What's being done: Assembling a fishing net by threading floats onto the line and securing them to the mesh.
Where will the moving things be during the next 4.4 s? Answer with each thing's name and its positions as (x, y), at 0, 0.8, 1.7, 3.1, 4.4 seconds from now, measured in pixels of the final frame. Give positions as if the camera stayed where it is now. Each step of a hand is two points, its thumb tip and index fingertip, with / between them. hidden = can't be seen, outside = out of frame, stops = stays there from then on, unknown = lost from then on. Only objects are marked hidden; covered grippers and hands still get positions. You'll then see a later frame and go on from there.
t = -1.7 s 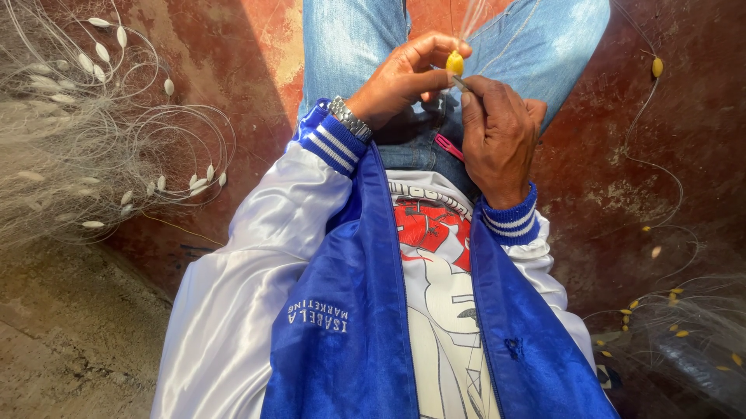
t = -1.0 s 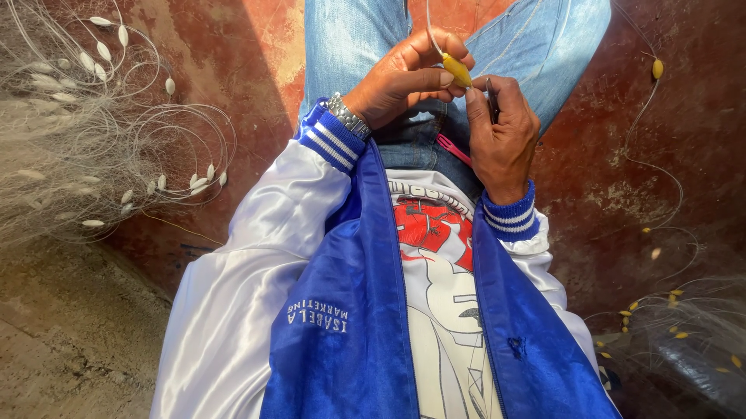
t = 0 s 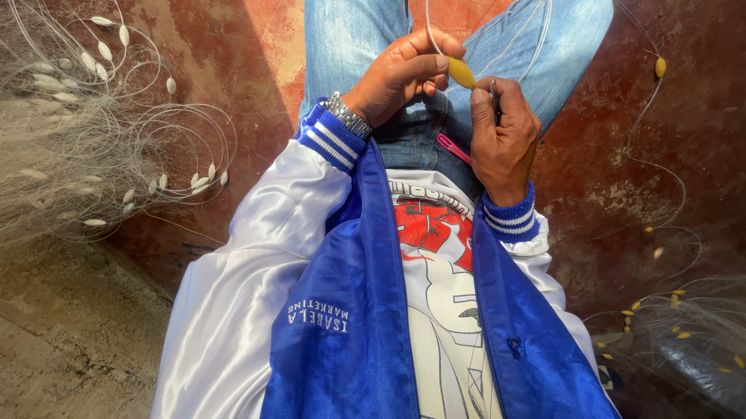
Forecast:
pink-handled scissors: (495, 102) (507, 107) (619, 225) (658, 212) outside
fishing net with line and yellow floats: (462, 73) (461, 64) (718, 14) (691, 46) outside
left hand: (448, 65)/(458, 54) (446, 48)/(451, 44) outside outside outside
right hand: (480, 92)/(478, 93) (490, 93)/(490, 87) (715, 224)/(700, 206) outside/(738, 205) outside

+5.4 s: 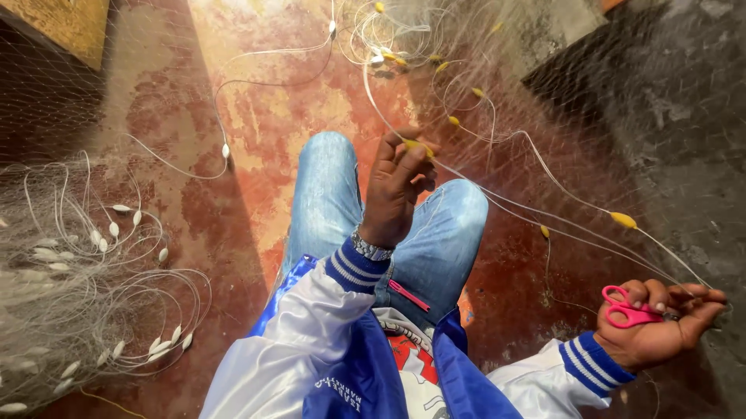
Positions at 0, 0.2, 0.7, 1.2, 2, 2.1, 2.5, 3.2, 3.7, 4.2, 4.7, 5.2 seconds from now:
pink-handled scissors: (634, 311) (602, 291) (499, 260) (505, 264) (588, 289) (592, 293) (587, 292) (631, 303) (698, 326) (702, 328) (709, 330) (705, 325)
fishing net with line and yellow floats: (525, 207) (520, 218) (515, 217) (507, 215) (527, 197) (524, 197) (508, 187) (503, 184) (512, 191) stops
left hand: (419, 150)/(415, 133) (450, 176)/(459, 175) (500, 209)/(499, 207) (432, 160)/(431, 156) (381, 131)/(382, 132) (380, 134)/(379, 136) (340, 116)/(340, 115) (249, 108)/(250, 114) (279, 111)/(292, 113) (306, 118)/(320, 123) (283, 117)/(294, 120) (288, 118)/(299, 120)
right hand: (716, 304)/(712, 295) (674, 273)/(664, 261) (516, 230)/(511, 208) (533, 235)/(524, 215) (656, 272)/(643, 256) (665, 278)/(657, 262) (660, 273)/(647, 255) (714, 294)/(697, 278) outside outside outside outside

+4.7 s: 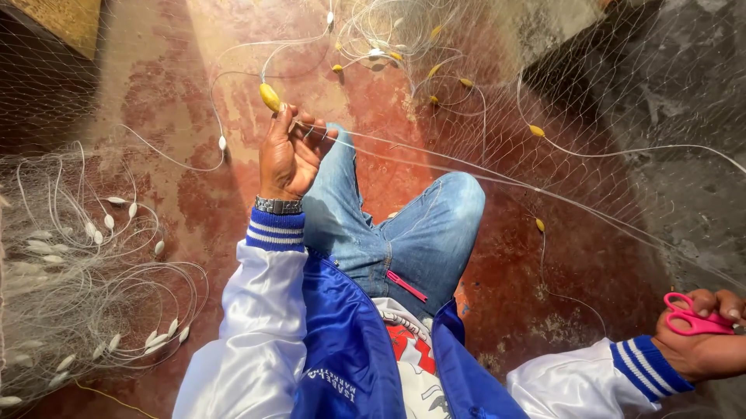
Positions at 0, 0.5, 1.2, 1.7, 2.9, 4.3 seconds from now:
pink-handled scissors: (702, 321) (698, 316) (498, 266) (510, 266) (580, 320) (593, 301)
fishing net with line and yellow floats: (513, 182) (515, 187) (477, 183) (511, 205) (523, 233) (468, 238)
left hand: (284, 108)/(295, 111) (289, 108)/(301, 110) (451, 188)/(445, 174) (508, 204)/(496, 187) (332, 71)/(321, 58) (226, 154)/(233, 148)
right hand: outside outside (533, 232)/(507, 216) (534, 235)/(524, 227) (668, 325)/(650, 293) (652, 284)/(633, 264)

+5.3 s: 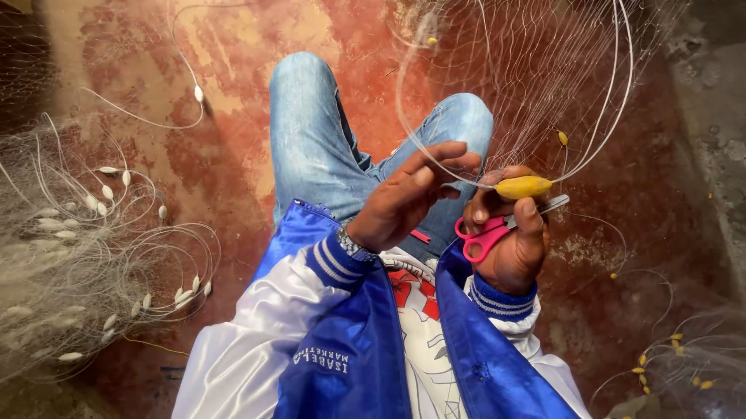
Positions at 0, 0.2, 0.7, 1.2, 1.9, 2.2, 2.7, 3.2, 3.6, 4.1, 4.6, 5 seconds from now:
pink-handled scissors: (492, 233) (501, 232) (511, 230) (512, 226) (511, 231) (502, 230) (493, 234) (510, 229) (513, 226) (529, 224) (590, 230) (457, 232)
fishing net with line and yellow floats: (504, 184) (491, 184) (473, 181) (453, 171) (451, 191) (455, 204) (463, 209) (452, 197) (440, 189) (437, 181) (473, 159) (446, 191)
left hand: (423, 174)/(459, 150) (371, 145)/(395, 157) (297, 125)/(313, 129) (233, 122)/(248, 125) (238, 116)/(253, 120) (303, 138)/(330, 97) (393, 182)/(420, 153) (339, 158)/(354, 129) (270, 138)/(284, 132) (204, 133)/(200, 104) (326, 133)/(345, 125) (415, 182)/(429, 165)
right hand: (530, 200)/(512, 170) (536, 201)/(520, 173) (554, 199)/(540, 175) (556, 198)/(543, 171) (569, 208)/(543, 192) (533, 217)/(522, 202) (516, 220)/(509, 208) (537, 212)/(523, 207) (550, 208)/(536, 202) (563, 204)/(544, 203) (661, 206)/(635, 186) (471, 200)/(460, 174)

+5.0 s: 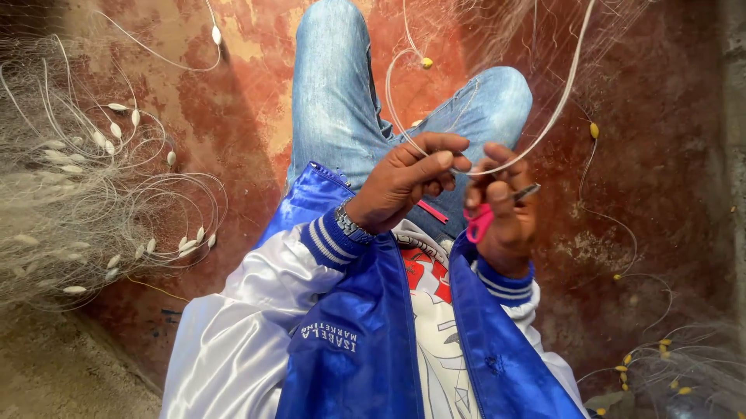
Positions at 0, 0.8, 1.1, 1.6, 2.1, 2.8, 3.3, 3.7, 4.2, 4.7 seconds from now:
pink-handled scissors: (484, 216) (554, 225) (559, 230) (566, 233) (630, 255) (572, 236) (471, 223) (472, 224) (464, 227) (499, 219)
fishing net with line and yellow floats: (478, 171) (483, 159) (484, 173) (473, 182) (489, 176) (486, 197) (452, 175) (457, 166) (445, 167) (454, 159)
left hand: (446, 156)/(462, 140) (382, 113)/(384, 99) (366, 103)/(364, 92) (328, 84)/(356, 82) (311, 89)/(314, 90) (378, 114)/(401, 111) (423, 146)/(434, 136) (419, 139)/(430, 124) (424, 137)/(440, 119) (403, 111)/(393, 120)
right hand: (505, 184)/(496, 155) (600, 192)/(585, 188) (610, 200)/(593, 198) (625, 207)/(609, 206) (714, 248)/(703, 238) (618, 207)/(609, 191) (487, 181)/(472, 169) (488, 182)/(470, 181) (476, 181)/(460, 181) (531, 179)/(517, 172)

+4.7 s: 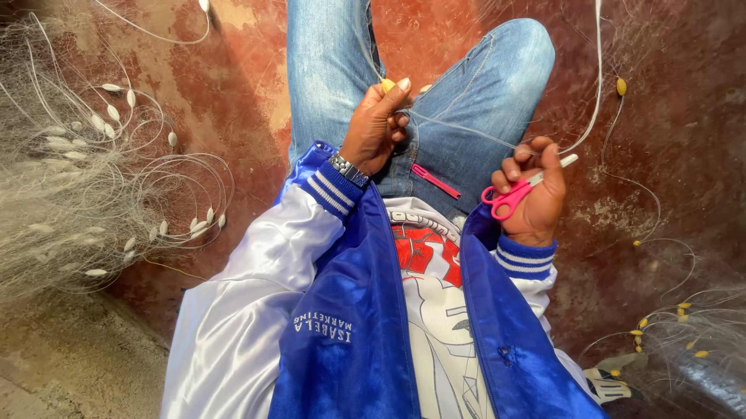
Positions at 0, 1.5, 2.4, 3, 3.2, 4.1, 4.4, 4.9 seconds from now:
pink-handled scissors: (515, 194) (626, 216) (621, 238) (549, 234) (599, 251) (572, 225) (573, 212) (514, 123)
fishing net with line and yellow floats: (466, 130) (514, 145) (594, 163) (552, 166) (559, 169) (503, 170) (507, 142) (450, 102)
left hand: (408, 80)/(398, 89) (406, 78)/(405, 86) (477, 123)/(489, 121) (509, 90)/(500, 89) (433, 21)/(418, 12) (364, 45)/(375, 59) (388, 38)/(399, 49) (396, 46)/(408, 54)
right hand: (552, 150)/(537, 142) (688, 195)/(678, 193) (688, 215)/(679, 209) (605, 211)/(588, 177) (668, 243)/(655, 222) (629, 219)/(617, 213) (624, 207)/(612, 197) (498, 114)/(489, 119)

